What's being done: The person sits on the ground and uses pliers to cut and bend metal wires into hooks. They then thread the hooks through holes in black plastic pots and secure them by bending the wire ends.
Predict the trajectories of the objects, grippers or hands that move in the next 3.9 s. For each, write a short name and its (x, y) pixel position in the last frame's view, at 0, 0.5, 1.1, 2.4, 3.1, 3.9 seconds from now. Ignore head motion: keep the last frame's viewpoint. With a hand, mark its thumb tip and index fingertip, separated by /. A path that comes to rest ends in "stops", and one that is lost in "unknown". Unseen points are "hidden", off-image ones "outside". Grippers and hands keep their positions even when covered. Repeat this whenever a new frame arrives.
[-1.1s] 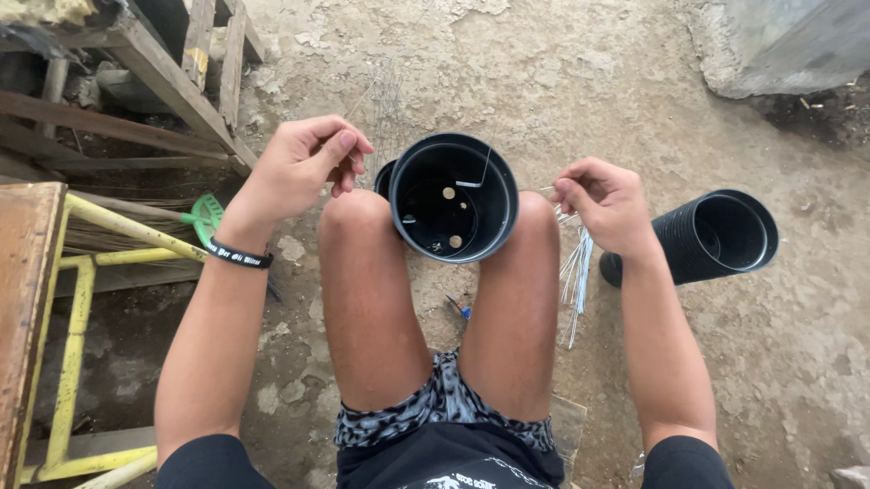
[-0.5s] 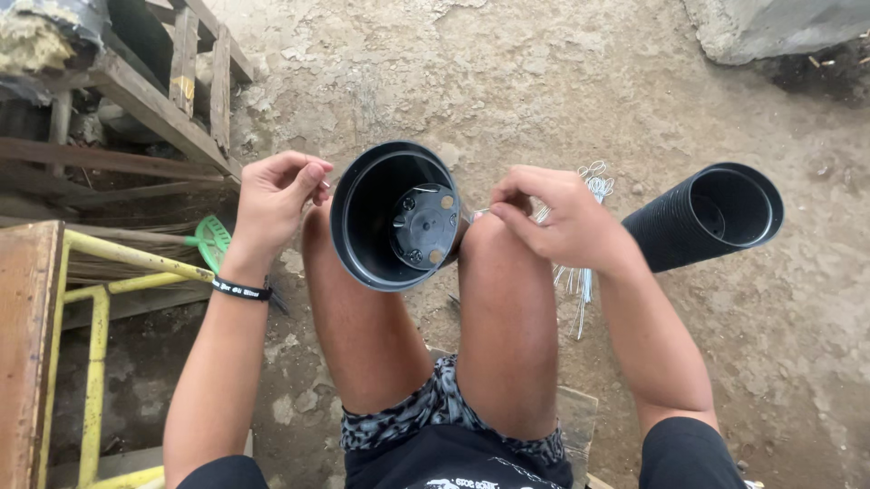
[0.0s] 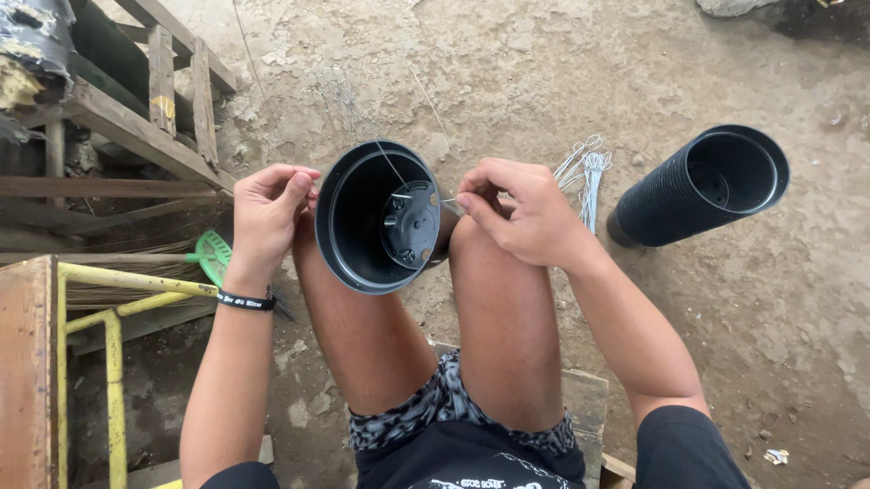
black plastic pot: (378, 217) (378, 217) (378, 217) (355, 207) stops
thin metal wire hook: (450, 200) (441, 189) (448, 156) (438, 127) (462, 70) (443, 65)
thin metal wire hook: (324, 156) (315, 160) (322, 159) (316, 150) (326, 115) (325, 102)
left hand: (306, 176)/(315, 175) (306, 177)/(314, 174) (315, 179)/(321, 175) (317, 186)/(320, 179) (321, 189)/(324, 182) (325, 185)/(327, 179)
right hand: (463, 198)/(467, 194) (453, 189)/(454, 183) (461, 155)/(459, 153) (425, 170)/(432, 153) (422, 164)/(433, 162) (417, 165)/(429, 161)

